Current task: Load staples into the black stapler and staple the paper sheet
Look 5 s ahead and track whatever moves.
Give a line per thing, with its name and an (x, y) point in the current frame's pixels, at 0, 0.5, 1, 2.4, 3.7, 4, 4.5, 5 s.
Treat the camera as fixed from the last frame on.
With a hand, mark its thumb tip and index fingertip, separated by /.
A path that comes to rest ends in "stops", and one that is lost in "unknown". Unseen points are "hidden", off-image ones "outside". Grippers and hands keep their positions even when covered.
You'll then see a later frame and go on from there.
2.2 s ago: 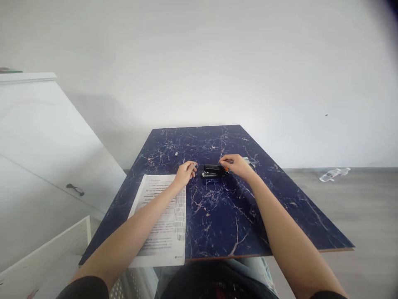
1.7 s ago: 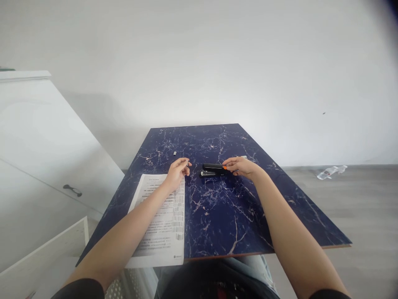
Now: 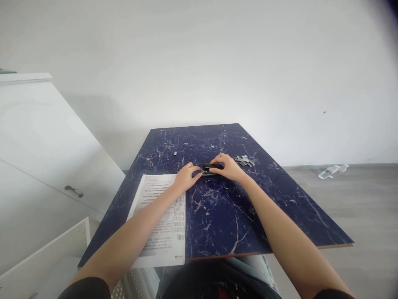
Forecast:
left hand: (202, 173)/(202, 171) (201, 174)/(202, 171) (192, 176)/(193, 173) (195, 169)/(195, 168) (197, 174)/(199, 174) stops

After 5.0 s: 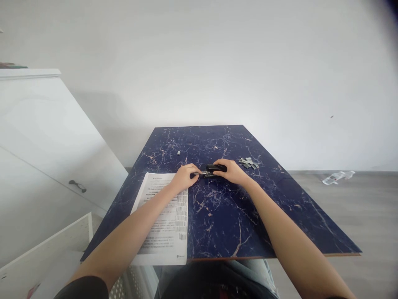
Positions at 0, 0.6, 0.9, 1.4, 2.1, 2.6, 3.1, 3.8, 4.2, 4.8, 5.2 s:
black stapler: (216, 169) (217, 170) (217, 170) (217, 170) (218, 170) (218, 170) (218, 170) (217, 169) (226, 172) (261, 194) (270, 195)
left hand: (199, 176)/(203, 175) (194, 165)/(194, 171) (194, 168)/(195, 173) (202, 174)/(199, 172) (206, 180)/(205, 175) (204, 176)/(203, 173) (199, 175)/(202, 175) (190, 175)/(193, 171) (184, 175)/(187, 172) (184, 175)/(184, 174) (187, 171)/(187, 172)
right hand: (215, 172)/(214, 167) (224, 155)/(223, 162) (221, 171)/(220, 167) (220, 175)/(221, 171) (219, 175)/(221, 171) (222, 177)/(221, 171) (223, 177)/(221, 171) (216, 175)/(215, 167) (227, 179)/(230, 175) (264, 202)/(260, 192) (217, 195)/(217, 182)

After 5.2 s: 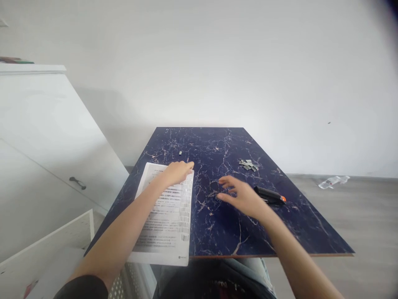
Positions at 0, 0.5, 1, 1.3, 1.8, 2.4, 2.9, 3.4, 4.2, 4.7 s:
black stapler: (269, 196) (269, 196) (269, 196) (269, 196) (269, 196) (261, 192) (229, 183) (229, 184) (227, 185) (226, 186)
printed paper sheets: (166, 208) (195, 179) (199, 158) (201, 161) (201, 163) (201, 162) (200, 161) (200, 168) (204, 170) (204, 168)
left hand: (191, 170)/(190, 171) (182, 151)/(174, 141) (187, 161)/(187, 158) (185, 161)/(185, 157) (191, 168)/(191, 167) (190, 167)/(190, 165) (189, 167)/(189, 165) (190, 170)/(189, 168) (195, 172)/(194, 170) (197, 173)/(196, 170)
right hand: (220, 195)/(219, 182) (211, 171)/(207, 167) (217, 157)/(215, 150) (215, 169)/(212, 164) (226, 165)/(224, 161) (259, 196)/(255, 192) (228, 187)/(223, 183) (226, 189)/(223, 182) (227, 170)/(230, 173) (218, 170)/(220, 174)

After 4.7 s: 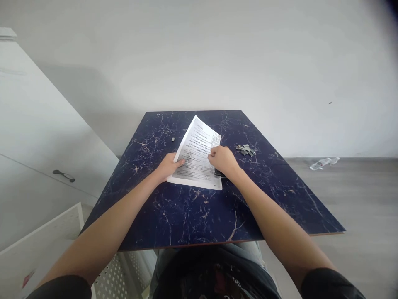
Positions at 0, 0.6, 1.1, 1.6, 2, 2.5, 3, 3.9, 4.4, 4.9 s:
black stapler: (221, 174) (221, 174) (221, 174) (221, 174) (221, 175) (238, 172) (237, 171) (223, 174) stops

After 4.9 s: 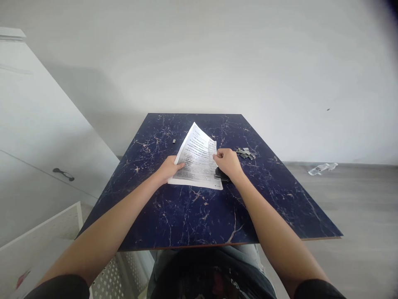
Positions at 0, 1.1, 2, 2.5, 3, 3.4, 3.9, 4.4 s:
black stapler: (223, 176) (224, 177) (222, 176) (238, 174) (236, 174) (235, 174) (223, 175) (223, 176)
right hand: (216, 157)/(222, 161) (216, 159)/(220, 164) (214, 160)/(217, 165) (213, 161)/(213, 164) (213, 164)/(210, 164) (210, 165)/(209, 165) (218, 157)/(219, 162) (217, 155)/(218, 163)

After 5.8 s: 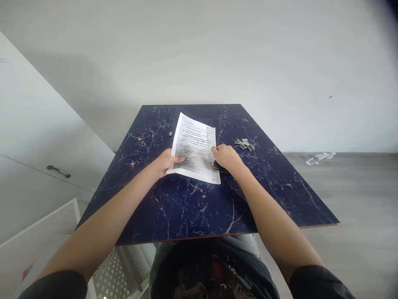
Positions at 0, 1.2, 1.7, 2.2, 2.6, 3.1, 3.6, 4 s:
black stapler: (221, 169) (219, 170) (218, 169) (224, 168) (226, 159) (224, 163) (228, 166) (206, 176)
printed paper sheets: (195, 149) (193, 151) (193, 150) (193, 151) (189, 140) (196, 134) (216, 144) (216, 143)
left hand: (189, 160)/(190, 153) (189, 161)/(188, 155) (189, 162)/(188, 155) (188, 160)/(190, 153) (177, 138)/(186, 138) (199, 167)/(200, 161) (197, 171)/(199, 170) (197, 174)/(202, 175)
right hand: (215, 148)/(216, 155) (213, 151)/(215, 155) (211, 152)/(214, 155) (212, 166)/(215, 166) (219, 167)/(221, 162) (217, 169)/(205, 155) (217, 176)/(207, 158) (218, 180)/(207, 162)

